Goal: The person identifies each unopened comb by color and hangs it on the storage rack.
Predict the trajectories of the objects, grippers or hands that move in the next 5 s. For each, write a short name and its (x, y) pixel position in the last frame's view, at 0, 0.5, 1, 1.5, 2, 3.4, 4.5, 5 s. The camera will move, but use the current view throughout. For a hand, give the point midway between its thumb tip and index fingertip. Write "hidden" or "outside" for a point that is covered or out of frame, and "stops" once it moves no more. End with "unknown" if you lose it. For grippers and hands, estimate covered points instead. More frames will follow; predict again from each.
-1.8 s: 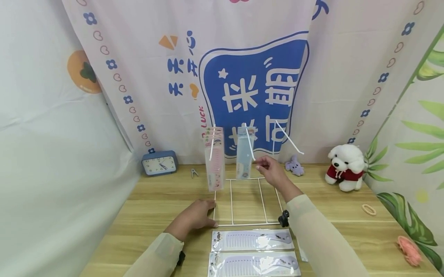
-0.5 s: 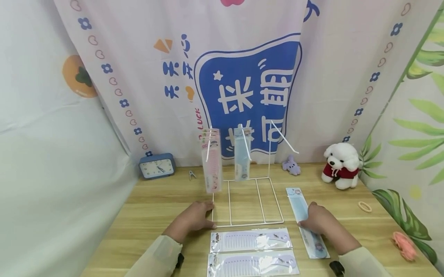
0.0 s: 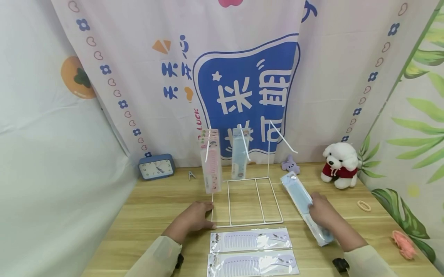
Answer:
blue comb in clear packaging: (307, 209) (318, 179) (305, 182) (255, 192) (254, 192) (246, 161) (242, 157) (241, 156)
right hand: (304, 199) (314, 182) (296, 186) (255, 195) (253, 195) (244, 164) stops

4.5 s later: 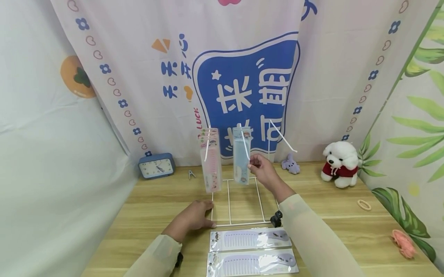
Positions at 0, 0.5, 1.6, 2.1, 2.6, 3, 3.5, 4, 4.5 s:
purple comb in clear packaging: (253, 263) (253, 263) (253, 263) (251, 263) (252, 263) (251, 264) (252, 269) (257, 219) (291, 188)
right hand: (243, 163) (245, 164) (256, 257) (261, 264) (262, 263) (264, 264) (267, 261) (270, 224) (288, 204)

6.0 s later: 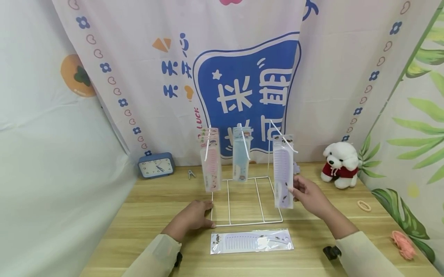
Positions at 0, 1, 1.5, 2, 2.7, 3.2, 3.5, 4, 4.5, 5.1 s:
purple comb in clear packaging: (283, 172) (274, 153) (271, 149) stops
purple comb in clear packaging: (252, 242) (252, 242) (252, 242) (252, 242) (252, 242) (251, 241) (251, 242) (254, 237) (272, 193) (291, 185)
right hand: (282, 185) (272, 165) (270, 162) (270, 162) (261, 225) (262, 239) (262, 240) (265, 234) (282, 207) (293, 203)

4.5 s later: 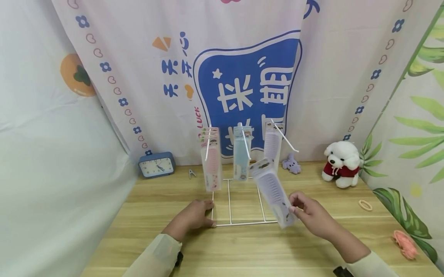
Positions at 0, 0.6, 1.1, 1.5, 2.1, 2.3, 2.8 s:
purple comb in clear packaging: (273, 193) (292, 185) (293, 183) (292, 181) (279, 162) (278, 160) hidden
right hand: (283, 207) (294, 203) (294, 203) (293, 199) (280, 178) (279, 176) unknown

